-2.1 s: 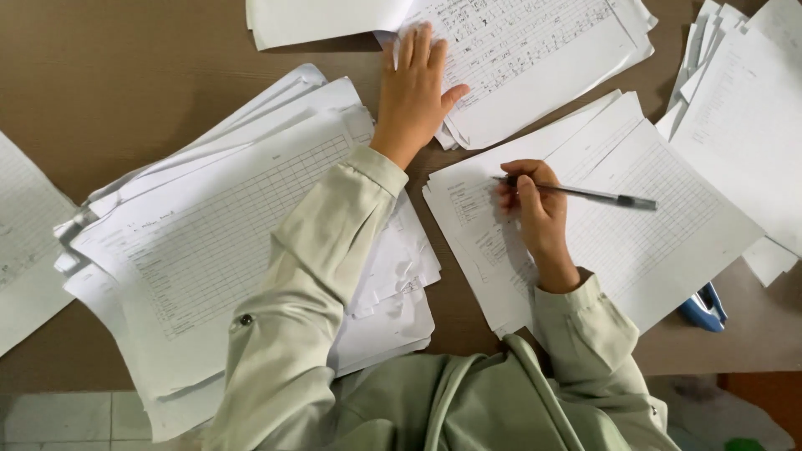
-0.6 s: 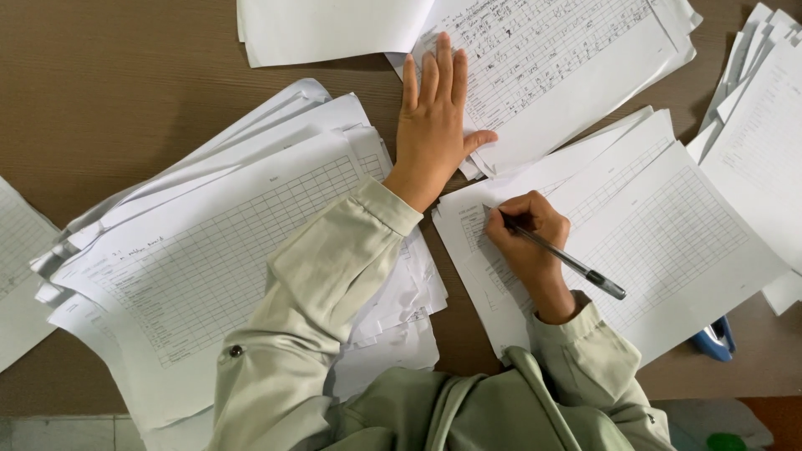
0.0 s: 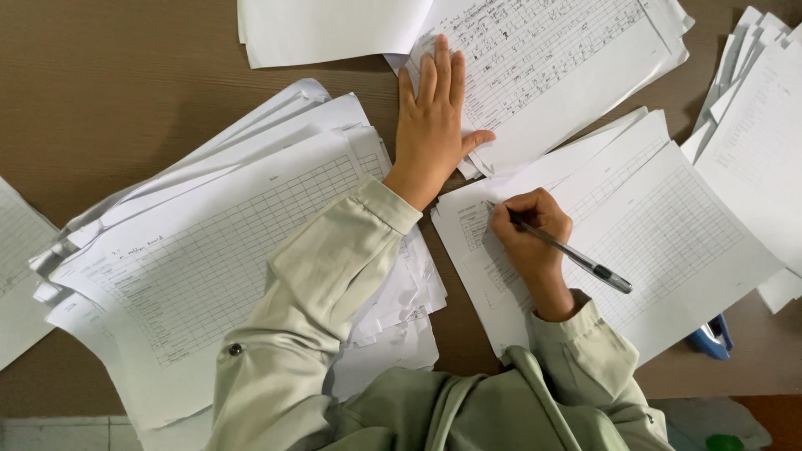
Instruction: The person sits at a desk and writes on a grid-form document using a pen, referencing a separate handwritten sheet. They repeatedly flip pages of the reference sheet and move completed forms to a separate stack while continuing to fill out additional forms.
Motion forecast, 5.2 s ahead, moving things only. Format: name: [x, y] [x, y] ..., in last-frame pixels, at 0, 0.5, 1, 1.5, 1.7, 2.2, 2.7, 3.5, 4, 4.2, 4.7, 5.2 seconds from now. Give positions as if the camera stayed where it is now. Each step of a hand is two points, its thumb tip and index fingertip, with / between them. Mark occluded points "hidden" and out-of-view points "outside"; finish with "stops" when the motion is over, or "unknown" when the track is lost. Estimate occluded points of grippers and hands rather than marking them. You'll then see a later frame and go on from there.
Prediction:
black ballpoint pen: [561, 248] [573, 244] [563, 257] [557, 256] [556, 254] [569, 258] [563, 254] [563, 255] [569, 255] [565, 252] [590, 248] [589, 247]
left hand: [495, 132]/[457, 49] [496, 132]/[458, 48] [495, 130]/[466, 50] [496, 130]/[466, 50] [496, 130]/[467, 50] [495, 130]/[466, 51] [495, 131]/[466, 50] [495, 131]/[466, 50] [495, 130]/[465, 50] [495, 130]/[466, 50] [526, 158]/[493, 116] [494, 138]/[490, 150]
right hand: [497, 204]/[506, 210] [511, 203]/[516, 208] [502, 213]/[511, 221] [497, 214]/[507, 223] [497, 214]/[507, 222] [507, 212]/[515, 220] [504, 209]/[514, 219] [507, 206]/[517, 218] [512, 206]/[521, 216] [510, 205]/[519, 216] [538, 201]/[542, 212] [547, 195]/[549, 204]

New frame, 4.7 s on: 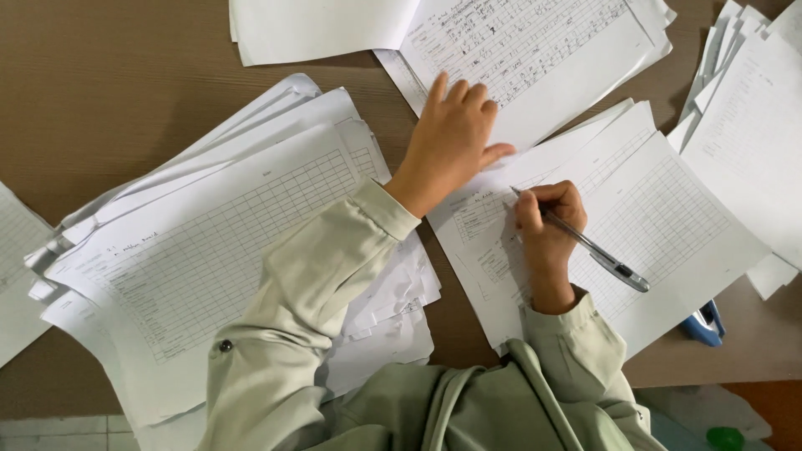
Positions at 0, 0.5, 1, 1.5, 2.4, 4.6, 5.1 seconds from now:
stapled packet of reference sheets: [521, 60] [524, 62] [520, 67] [520, 73] [518, 75] [506, 83] [506, 83]
left hand: [514, 152]/[481, 112] [482, 133]/[478, 144] [491, 154]/[494, 130] [475, 84]/[467, 94] outside/[250, 4] [457, 200]/[444, 200] [459, 198]/[446, 196]
right hand: [527, 194]/[532, 205] [535, 188]/[538, 196] [538, 191]/[541, 204] [541, 191]/[541, 202] [551, 188]/[554, 192] unknown

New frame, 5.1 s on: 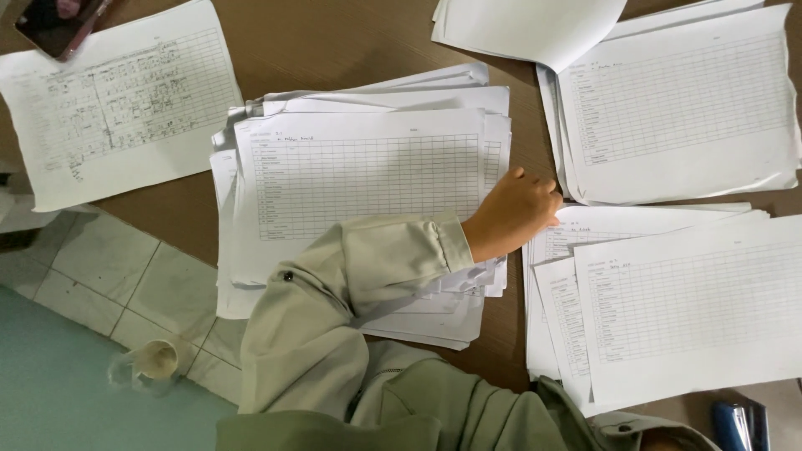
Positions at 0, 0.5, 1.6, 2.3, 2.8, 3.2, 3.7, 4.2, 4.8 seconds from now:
black ballpoint pen: hidden [691, 380] [694, 375] [778, 407] [620, 277] [626, 284] [618, 289] stops
fanned sheaf of grid forms: [683, 311] [656, 299] [658, 320] stops
left hand: [554, 218]/[542, 212] [539, 221]/[536, 211] [591, 236]/[571, 211] [589, 215]/[572, 212] [569, 167]/[582, 136] [577, 179]/[588, 99] [581, 172]/[584, 99] stops

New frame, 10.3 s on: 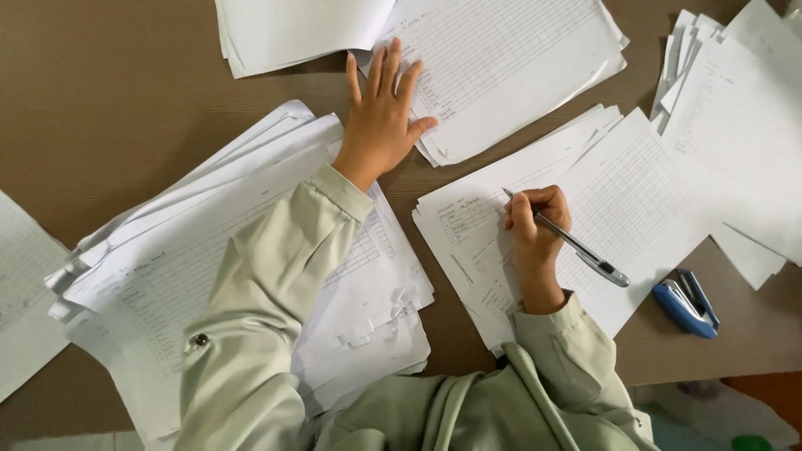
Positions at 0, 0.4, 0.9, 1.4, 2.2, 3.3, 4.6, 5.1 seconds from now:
black ballpoint pen: [565, 236] [573, 221] [573, 225] [573, 226] [577, 226] [656, 271] [627, 280] [568, 300]
stapled packet of reference sheets: [489, 60] [482, 52] [482, 51] [481, 54] [477, 65] [481, 67] [469, 79] [473, 77]
left hand: [437, 118]/[418, 63] [436, 170]/[436, 149] [456, 154]/[443, 138] [455, 155]/[445, 154] [210, 13]/[188, 13] [332, 55]/[327, 49] [313, 37]/[296, 22] unknown
right hand: [520, 194]/[524, 205] [530, 184]/[534, 193] [529, 189]/[533, 195] [529, 190]/[533, 195] [534, 191]/[538, 199] [621, 223]/[619, 219] [618, 237]/[617, 230] [522, 296]/[552, 240]

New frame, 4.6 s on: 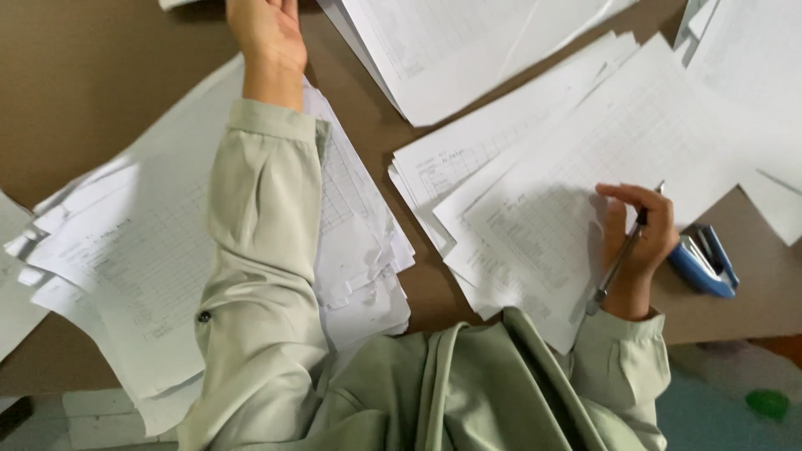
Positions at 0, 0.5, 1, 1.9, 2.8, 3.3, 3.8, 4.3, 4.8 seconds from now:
black ballpoint pen: [627, 248] [559, 271] [535, 257] [502, 214] [520, 190] [520, 205] [514, 210] [516, 211] [523, 218]
stapled packet of reference sheets: [461, 28] [462, 24] [463, 20] [464, 11] stops
right hand: [617, 200]/[618, 191] [510, 268]/[543, 206] [488, 218]/[485, 188] [461, 194]/[469, 160] [475, 154]/[456, 142] [454, 174]/[464, 168] [455, 176]/[467, 175] stops

